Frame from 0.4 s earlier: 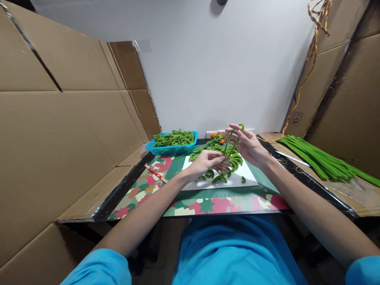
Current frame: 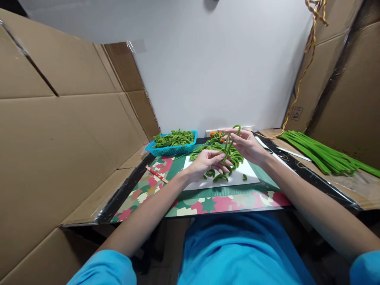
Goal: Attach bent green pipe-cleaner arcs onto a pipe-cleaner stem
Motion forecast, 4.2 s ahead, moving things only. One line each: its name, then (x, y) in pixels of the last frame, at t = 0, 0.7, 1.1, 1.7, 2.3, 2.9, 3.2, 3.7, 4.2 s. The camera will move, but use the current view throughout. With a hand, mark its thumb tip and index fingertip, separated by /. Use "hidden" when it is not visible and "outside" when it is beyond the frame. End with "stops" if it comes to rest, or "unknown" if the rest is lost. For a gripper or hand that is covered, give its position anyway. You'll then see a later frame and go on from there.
green pipe cleaner: (230, 143) (229, 144) (228, 144) (228, 149) (227, 151) (228, 152) stops
left hand: (227, 155)/(229, 161) (231, 160)/(232, 164) (230, 160)/(230, 164) (231, 167)/(231, 169) (231, 163)/(233, 168) (231, 164)/(231, 167) (232, 165)/(232, 167) (231, 170)/(224, 170) (231, 172)/(227, 173)
right hand: (231, 136)/(225, 133) (225, 144)/(223, 140) (223, 147)/(221, 142) (236, 128)/(219, 137) (233, 132)/(223, 134) (232, 134)/(226, 137) stops

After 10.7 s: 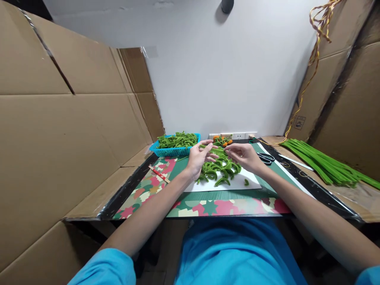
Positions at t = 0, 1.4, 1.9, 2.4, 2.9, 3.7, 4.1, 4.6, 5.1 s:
green pipe cleaner: (218, 150) (221, 151) (222, 151) (223, 149) (222, 153) (225, 159) (225, 155) stops
left hand: (216, 143)/(213, 142) (221, 147)/(217, 152) (223, 150)/(219, 153) (224, 150)/(219, 153) (223, 152)/(220, 153) (230, 159)/(226, 162) (227, 154)/(224, 157) (226, 152)/(223, 154) (226, 154)/(223, 154)
right hand: (226, 152)/(224, 153) (228, 153)/(224, 152) (227, 153)/(225, 153) (226, 147)/(229, 154) (228, 158)/(222, 160) (228, 163)/(231, 167) (228, 158)/(228, 161) (229, 156)/(224, 155) (228, 156)/(224, 157)

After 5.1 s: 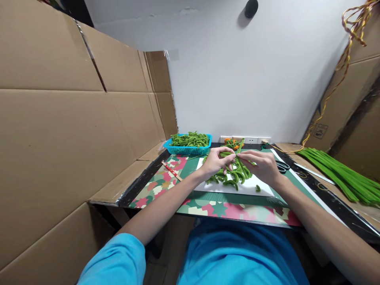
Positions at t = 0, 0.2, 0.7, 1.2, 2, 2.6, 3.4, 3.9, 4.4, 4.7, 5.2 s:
green pipe cleaner: (236, 155) (236, 155) (239, 156) (235, 152) (237, 156) (237, 154) (241, 149) (241, 154) (248, 154) (242, 155) (244, 147)
left hand: (240, 156)/(235, 155) (239, 156)/(236, 156) (239, 158)/(240, 159) (236, 152)/(234, 153) (238, 159)/(239, 161) (240, 157)/(236, 157) (238, 154)/(236, 157) (232, 147)/(227, 154) (234, 153)/(234, 154) (232, 148)/(229, 151) (237, 155)/(234, 158)
right hand: (241, 158)/(237, 159) (244, 157)/(238, 159) (236, 155)/(242, 163) (244, 156)/(236, 155) (235, 156)/(240, 164) (234, 156)/(237, 159) (240, 148)/(242, 151) (239, 156)/(240, 157) (247, 154)/(254, 156) (242, 157)/(242, 158) (245, 148)/(244, 149)

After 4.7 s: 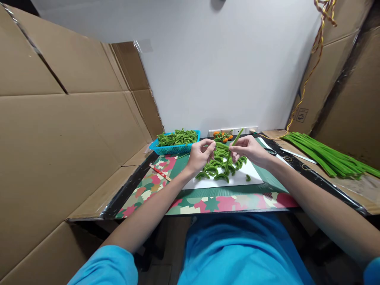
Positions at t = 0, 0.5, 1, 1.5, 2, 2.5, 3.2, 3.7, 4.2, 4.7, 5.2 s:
green pipe cleaner: (229, 149) (231, 140) (224, 153) (223, 152) (223, 148) (223, 146) (223, 149) (221, 149) stops
left hand: (218, 143)/(216, 146) (225, 149)/(222, 153) (220, 145)/(218, 150) (223, 150)/(221, 153) (226, 151)/(222, 157) (226, 148)/(222, 153) (227, 150)/(222, 156) (228, 150)/(223, 153) stops
right hand: (229, 151)/(230, 152) (231, 142)/(231, 142) (221, 158)/(224, 161) (218, 159)/(221, 162) (221, 149)/(225, 151) (224, 146)/(223, 145) (224, 149)/(223, 147) (226, 151)/(222, 149) (223, 150)/(222, 148) stops

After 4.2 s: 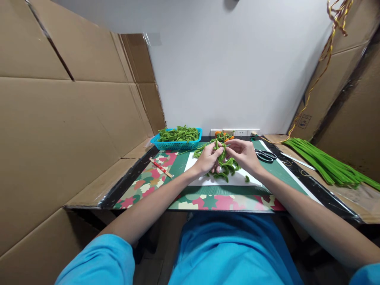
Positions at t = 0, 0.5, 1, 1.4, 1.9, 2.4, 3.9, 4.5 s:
left hand: (227, 148)/(223, 150) (229, 149)/(224, 152) (227, 148)/(222, 151) (227, 149)/(222, 151) (227, 150)/(223, 153) (228, 151)/(224, 154) (231, 153)/(223, 160) (228, 148)/(223, 156)

